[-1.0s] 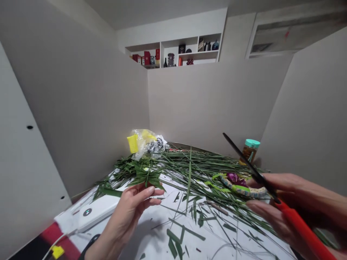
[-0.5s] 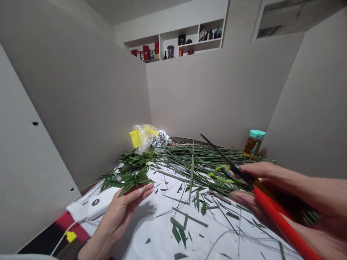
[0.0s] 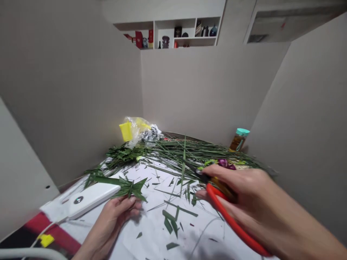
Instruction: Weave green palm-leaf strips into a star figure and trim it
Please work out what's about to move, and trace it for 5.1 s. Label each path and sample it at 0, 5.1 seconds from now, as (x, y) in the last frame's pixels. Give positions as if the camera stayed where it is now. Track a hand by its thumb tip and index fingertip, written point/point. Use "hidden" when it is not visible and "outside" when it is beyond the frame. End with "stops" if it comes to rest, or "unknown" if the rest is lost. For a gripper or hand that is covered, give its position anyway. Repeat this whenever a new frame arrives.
woven green palm-leaf figure: (132, 188) (178, 170)
scissors with red and yellow handles: (210, 183) (200, 182)
left hand: (134, 192)/(135, 193) (180, 170)/(184, 181)
right hand: (201, 184)/(203, 189) (196, 168)/(195, 168)

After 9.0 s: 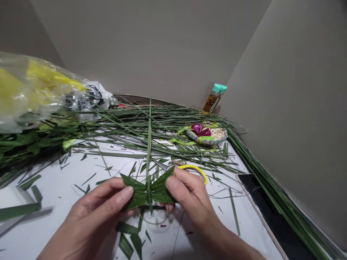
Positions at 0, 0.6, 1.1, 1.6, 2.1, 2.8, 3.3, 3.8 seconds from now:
woven green palm-leaf figure: (149, 192) (149, 194) (152, 192) (153, 191) (157, 186) (150, 173) (155, 172) (138, 173)
left hand: (144, 198)/(126, 187) (142, 198)/(128, 186) (140, 195)/(132, 183) (141, 197)/(133, 188) (149, 197)/(136, 192) (138, 186)/(129, 196) (149, 200)/(134, 188) (124, 177)/(114, 176)
right hand: (163, 176)/(170, 200) (165, 178)/(177, 202) (167, 173)/(178, 196) (171, 174)/(182, 200) (175, 170)/(181, 190) (174, 167)/(175, 190) (180, 162)/(176, 181) (156, 189)/(159, 203)

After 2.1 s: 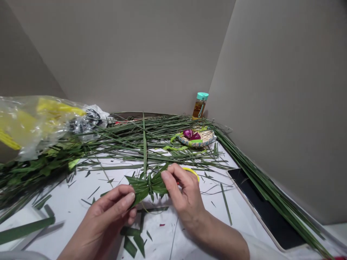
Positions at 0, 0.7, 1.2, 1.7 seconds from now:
woven green palm-leaf figure: (150, 186) (144, 177) (148, 176) (134, 178)
left hand: (143, 194)/(134, 194) (134, 188)/(129, 199) (144, 198)/(132, 191) (123, 182)/(115, 184)
right hand: (163, 172)/(169, 187) (162, 169)/(165, 188) (167, 165)/(165, 181) (149, 189)/(153, 200)

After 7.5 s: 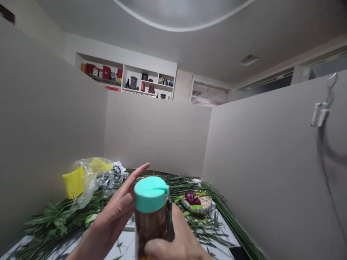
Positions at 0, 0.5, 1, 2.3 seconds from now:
tea bottle with turquoise lid: (151, 222) (150, 217) (154, 213) (147, 214)
left hand: (134, 183)/(147, 166) (160, 195)/(155, 169) (169, 188)/(151, 169) (155, 193)/(141, 170)
right hand: (139, 251)/(139, 205) (120, 248)/(136, 193) (135, 226)/(147, 196) outside/(144, 183)

